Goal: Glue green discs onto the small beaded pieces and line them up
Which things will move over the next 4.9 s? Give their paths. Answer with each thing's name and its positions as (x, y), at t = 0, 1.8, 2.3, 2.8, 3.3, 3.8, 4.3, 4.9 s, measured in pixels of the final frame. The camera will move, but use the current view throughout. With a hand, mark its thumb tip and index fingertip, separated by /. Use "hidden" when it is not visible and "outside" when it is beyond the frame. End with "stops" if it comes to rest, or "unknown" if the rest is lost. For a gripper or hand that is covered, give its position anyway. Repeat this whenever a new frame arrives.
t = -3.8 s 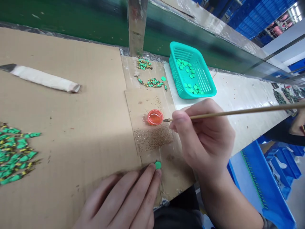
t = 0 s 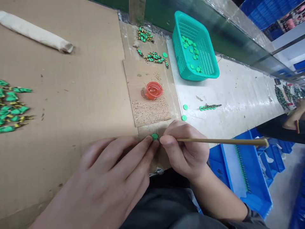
wooden glue applicator stick: (214, 141) (210, 140) (215, 139) (208, 136) (212, 154) (182, 164) (186, 170) (205, 197)
left hand: (148, 174)/(155, 149) (145, 174)/(156, 151) (146, 175)/(153, 156) (144, 173)/(155, 150) (148, 165)/(158, 148) (145, 185)/(154, 168) unknown
right hand: (161, 138)/(168, 152) (159, 135)/(166, 148) (164, 138)/(168, 151) (158, 136)/(166, 149) (183, 139)/(174, 139) (158, 153)/(153, 158) (163, 159)/(160, 156) (175, 178)/(157, 166)

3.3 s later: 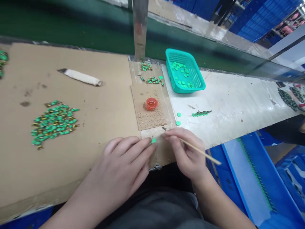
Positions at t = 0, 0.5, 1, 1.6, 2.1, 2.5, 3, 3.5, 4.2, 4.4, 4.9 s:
wooden glue applicator stick: (192, 146) (174, 159) (177, 162) (185, 176) (199, 192) (183, 144) (187, 128) (185, 130) (183, 135) (182, 134) (170, 140)
small green and gold beaded piece: hidden hidden hidden hidden (137, 207) (137, 148) (154, 140) (157, 139) hidden hidden hidden
left hand: (147, 158)/(156, 146) (146, 175)/(152, 161) outside unknown
right hand: (172, 137)/(164, 136) (155, 150)/(151, 153) (158, 152)/(156, 151) (160, 157)/(151, 154) unknown

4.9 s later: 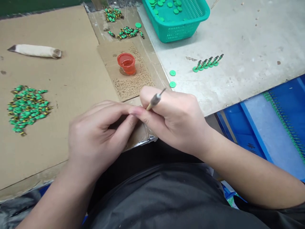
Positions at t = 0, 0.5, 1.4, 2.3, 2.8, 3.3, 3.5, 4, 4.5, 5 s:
wooden glue applicator stick: (152, 104) (169, 77) (178, 78) (144, 73) (176, 76) (160, 69) (154, 67) (140, 76) (170, 95) (159, 112)
right hand: (125, 114)/(130, 116) (144, 98)/(155, 107) (137, 97)/(159, 112) (121, 96)/(137, 105) (146, 97)/(153, 105) unknown

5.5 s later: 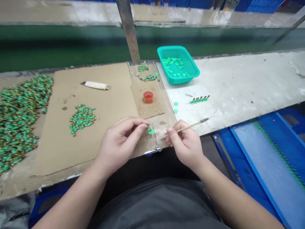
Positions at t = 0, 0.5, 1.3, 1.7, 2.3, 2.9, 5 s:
wooden glue applicator stick: (187, 127) (184, 137) (221, 146) (223, 145) (230, 129) (221, 140) (157, 74)
green disc: (152, 132) (151, 140) (208, 99) (208, 98) (207, 101) stops
small green and gold beaded piece: (149, 128) (148, 133) hidden hidden (209, 99) stops
green disc: (184, 121) (184, 121) (184, 121) (184, 121) (183, 121) (151, 127) (147, 123)
left hand: (145, 124)/(148, 128) (148, 126)/(146, 132) (214, 92)/(210, 96) (212, 92)/(209, 95) (182, 120)/(180, 122) (147, 128)/(147, 131) unknown
right hand: (167, 127)/(172, 138) (166, 138)/(168, 148) (209, 142)/(209, 153) (212, 141)/(212, 152) (234, 135)/(215, 132) (207, 138)/(203, 125) (140, 84)/(146, 93)

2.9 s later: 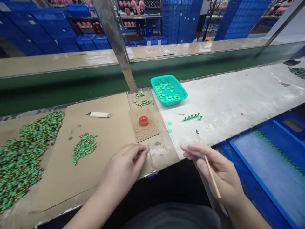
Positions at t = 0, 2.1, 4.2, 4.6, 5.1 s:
wooden glue applicator stick: (207, 162) (149, 105) (157, 122) (148, 104) (148, 104)
right hand: (196, 160)/(189, 148) (136, 113)/(141, 120) (144, 129)/(146, 135) (136, 111)/(142, 119) (136, 112)/(143, 119)

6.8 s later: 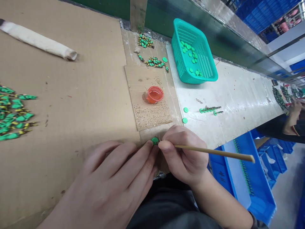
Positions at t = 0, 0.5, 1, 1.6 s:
wooden glue applicator stick: (207, 151) (209, 142) (211, 140) (183, 153)
left hand: (148, 175)/(157, 159) (147, 177)/(156, 161) (144, 177)/(157, 162) (137, 161)/(141, 166)
right hand: (160, 145)/(168, 160) (163, 140)/(168, 153) (166, 139)/(170, 151) (160, 143)/(165, 146)

